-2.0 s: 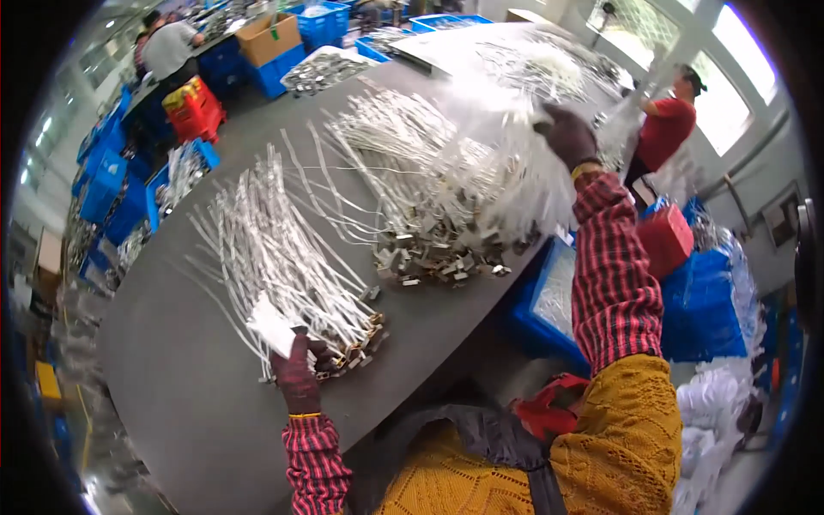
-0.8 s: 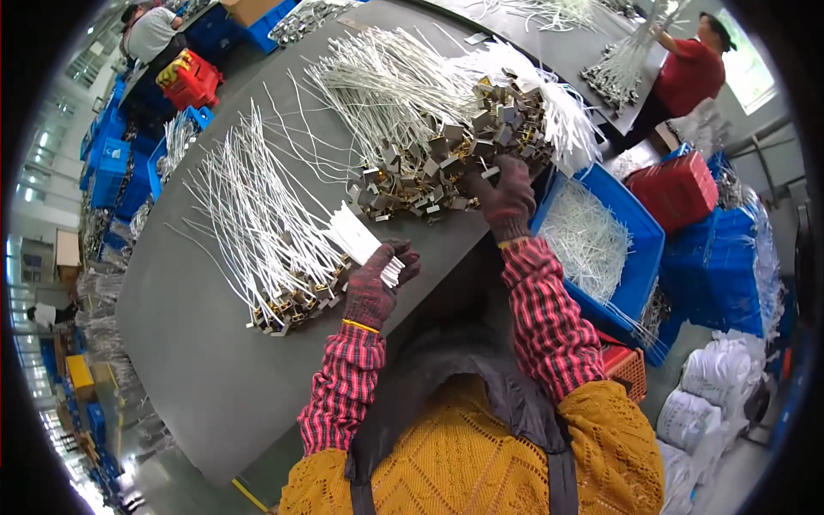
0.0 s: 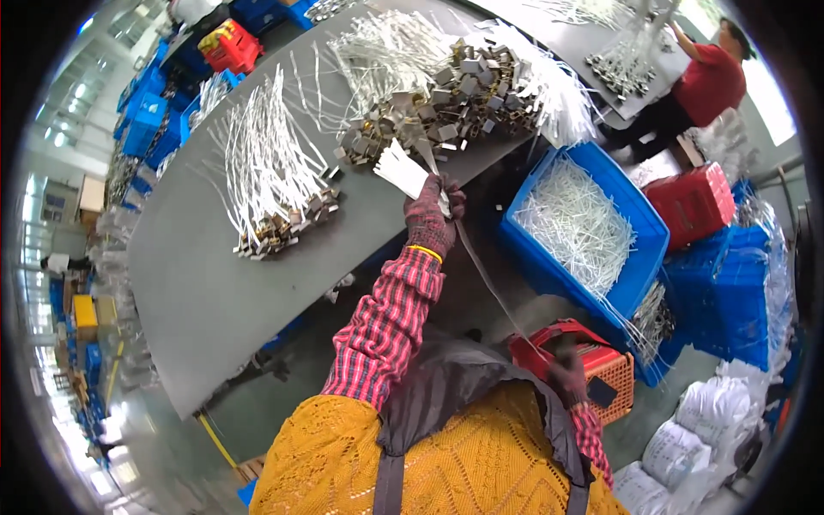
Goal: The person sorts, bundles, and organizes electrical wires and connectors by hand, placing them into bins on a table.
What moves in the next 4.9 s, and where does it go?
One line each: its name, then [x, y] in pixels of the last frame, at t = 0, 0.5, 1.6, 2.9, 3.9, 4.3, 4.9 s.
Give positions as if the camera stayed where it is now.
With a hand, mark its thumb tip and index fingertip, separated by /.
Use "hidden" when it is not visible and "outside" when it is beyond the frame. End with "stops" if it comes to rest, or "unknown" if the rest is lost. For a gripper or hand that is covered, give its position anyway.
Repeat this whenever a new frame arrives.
small bunch of short white sleeves: [412, 178] [349, 193] [386, 167] [357, 195] [412, 174] [382, 173] [329, 179]
white wire with metal connector: hidden hidden [425, 137] [421, 235] hidden hidden hidden
white wire with metal connector: hidden hidden hidden hidden [424, 140] [480, 260] [459, 260]
left hand: [441, 176]/[443, 178] [371, 182]/[377, 183] [404, 173]/[405, 179] [378, 193]/[388, 196] [433, 186]/[433, 187] [398, 169]/[413, 171] [351, 176]/[362, 176]
right hand: [549, 364]/[555, 357] [580, 376]/[586, 368] [426, 211]/[426, 194] [506, 304]/[508, 284] [434, 229]/[433, 220] [565, 367]/[568, 361] [572, 363]/[575, 357]

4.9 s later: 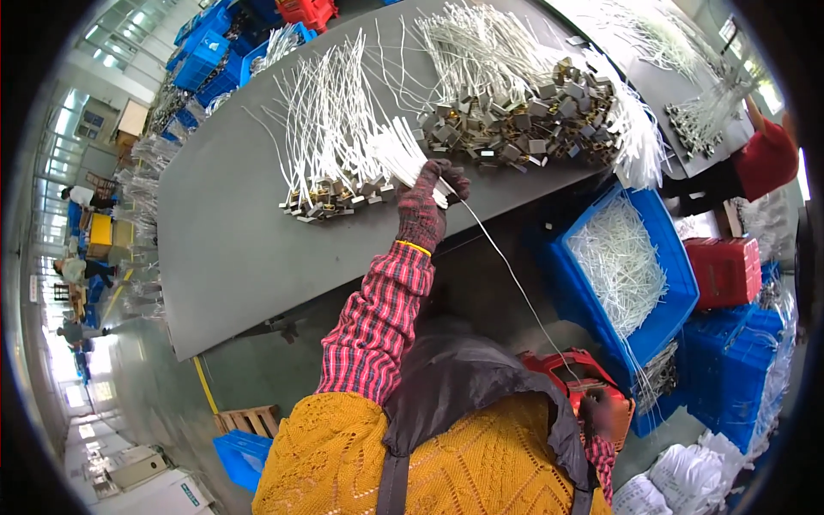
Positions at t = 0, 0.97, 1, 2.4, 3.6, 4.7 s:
small bunch of short white sleeves: [408, 160] [409, 170] [417, 174] [468, 177] [403, 164] [459, 181]
white wire with metal connector: hidden hidden hidden [543, 290] [410, 131] hidden
white wire with metal connector: hidden hidden hidden hidden [519, 143] [535, 290]
left hand: [433, 162]/[442, 165] [429, 174]/[435, 175] [437, 178]/[443, 180] [493, 177]/[501, 181] [423, 176]/[426, 178] [482, 182]/[490, 187]
right hand: [583, 396]/[587, 390] [542, 161]/[541, 147] [541, 160]/[540, 146] [582, 429]/[586, 427] [526, 195]/[539, 174] [578, 426]/[583, 419]

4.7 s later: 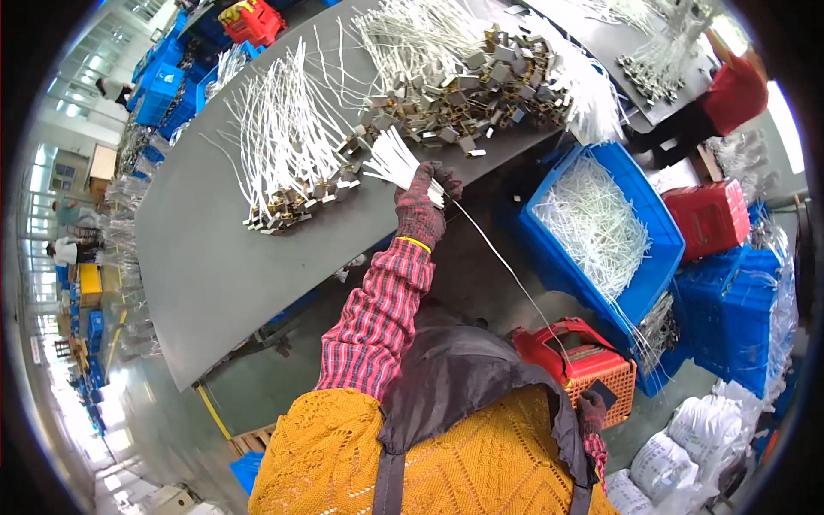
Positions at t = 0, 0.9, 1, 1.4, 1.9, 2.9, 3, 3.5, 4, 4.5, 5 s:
small bunch of short white sleeves: [403, 167] [326, 165] [369, 176] [441, 160] [423, 204] [325, 146] [269, 151] [408, 212] [445, 187] [389, 169] [282, 163]
white wire with metal connector: [505, 264] [348, 129] stops
white wire with metal connector: hidden [460, 126] [464, 132] [484, 207] [508, 295] hidden hidden hidden hidden hidden hidden
white wire with metal connector: hidden hidden hidden hidden hidden hidden hidden [461, 173] [502, 261] [509, 260] [441, 226]
left hand: [427, 164]/[436, 167] [347, 168]/[357, 171] [390, 180]/[398, 185] [468, 165]/[473, 174] [442, 200]/[451, 203] [333, 162]/[332, 174] [291, 160]/[294, 168] [426, 211]/[434, 215] [467, 188]/[473, 193] [409, 163]/[422, 164] [293, 151]/[306, 147]
right hand: [579, 395]/[583, 388] [471, 179]/[499, 139] [474, 201]/[499, 160] [504, 299]/[510, 273] [573, 421]/[577, 417] [393, 192]/[393, 154] [445, 209]/[439, 163] [464, 277]/[458, 257] [559, 355]/[563, 348] [587, 387]/[591, 382] [559, 316]/[560, 310]

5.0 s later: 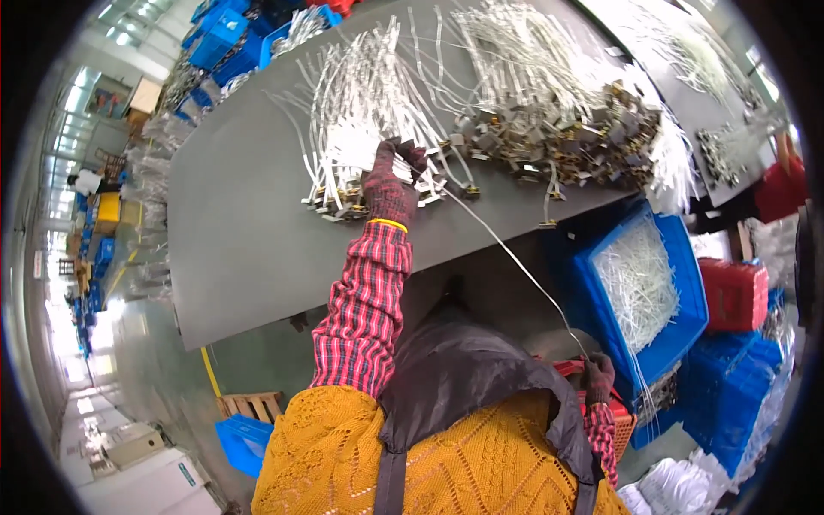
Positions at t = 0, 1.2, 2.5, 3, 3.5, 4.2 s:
small bunch of short white sleeves: [369, 152] [360, 159] [469, 168] [399, 142] [513, 204] [501, 172]
white wire with metal connector: hidden [553, 175] [533, 287] [444, 131] hidden hidden
white wire with metal connector: hidden hidden hidden hidden [542, 192] [559, 293]
left hand: [385, 143]/[399, 142] [386, 163]/[390, 167] [489, 170]/[499, 176] [413, 161]/[404, 164] [533, 222]/[533, 223] [522, 175]/[527, 179]
right hand: [586, 361]/[588, 355] [537, 227]/[557, 203] [594, 401]/[599, 394] [476, 192]/[482, 162] [528, 273]/[530, 260] [596, 432]/[599, 428]

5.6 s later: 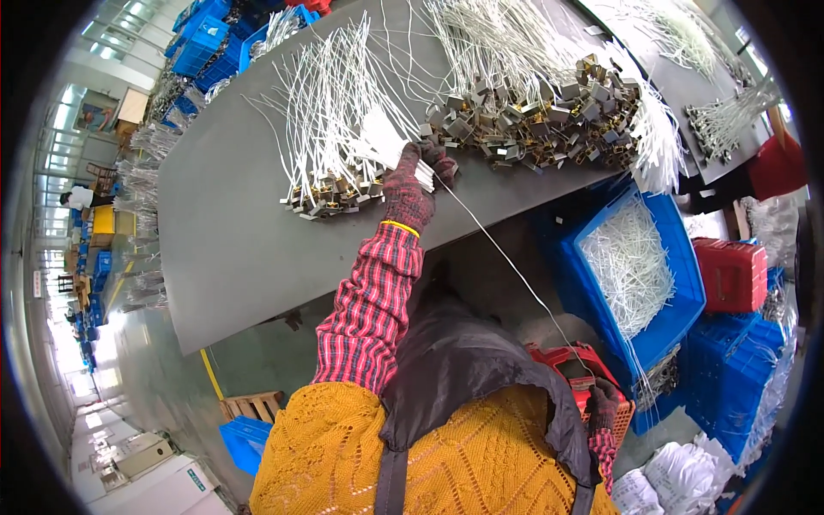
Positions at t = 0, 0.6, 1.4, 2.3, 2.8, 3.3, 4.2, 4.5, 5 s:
small bunch of short white sleeves: [393, 147] [426, 172] [346, 151] [339, 169] [499, 186] [484, 176] [408, 141] [396, 158] [496, 163]
white wire with metal connector: [507, 260] [440, 151] [430, 129] hidden hidden hidden hidden hidden hidden
white wire with metal connector: hidden hidden hidden hidden [527, 177] [547, 288] hidden hidden hidden
left hand: [410, 142]/[431, 147] [447, 184]/[455, 180] [329, 152]/[331, 148] [354, 174]/[368, 171] [515, 198]/[517, 205] [507, 174]/[513, 179] [412, 158]/[406, 167] [419, 161]/[423, 163] [526, 175]/[527, 182]
right hand: [594, 386]/[597, 380] [459, 215]/[468, 187] [459, 183]/[463, 173] [554, 172]/[560, 155] [507, 277]/[507, 257] [589, 421]/[593, 415] [469, 178]/[471, 151] [538, 173]/[528, 150] [549, 343]/[554, 334]

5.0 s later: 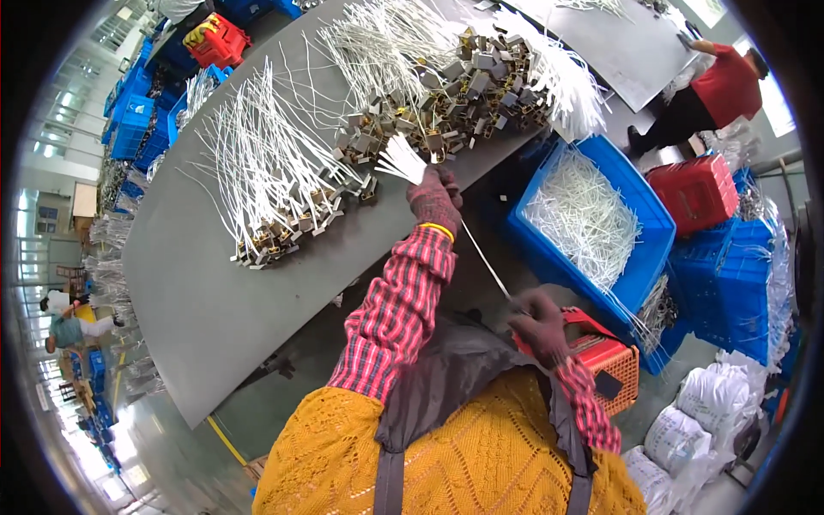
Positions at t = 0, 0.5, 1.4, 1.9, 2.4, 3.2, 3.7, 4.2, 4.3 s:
small bunch of short white sleeves: [408, 164] [373, 178] [300, 177] [419, 146] [398, 155] [360, 181] [290, 175] [353, 142] [350, 145]
white wire with metal connector: [466, 232] [489, 262] hidden hidden hidden hidden hidden hidden hidden
white wire with metal connector: hidden hidden hidden [445, 153] [507, 254] [336, 172] hidden hidden hidden
white wire with metal connector: hidden hidden hidden hidden hidden hidden hidden [378, 136] [415, 212]
left hand: [440, 165]/[444, 171] [393, 169]/[399, 171] [318, 181]/[324, 187] [445, 156]/[453, 161] [415, 149]/[427, 149] [383, 181]/[400, 186] [309, 178]/[317, 180] [370, 142]/[381, 150] [369, 143]/[381, 149]
right hand: [517, 319]/[520, 308] [590, 385]/[593, 378] [437, 151]/[434, 123] [473, 265]/[472, 246] [581, 381]/[585, 375] [416, 215]/[423, 179] [397, 148]/[384, 136] [415, 252]/[414, 237] [466, 295]/[464, 281]

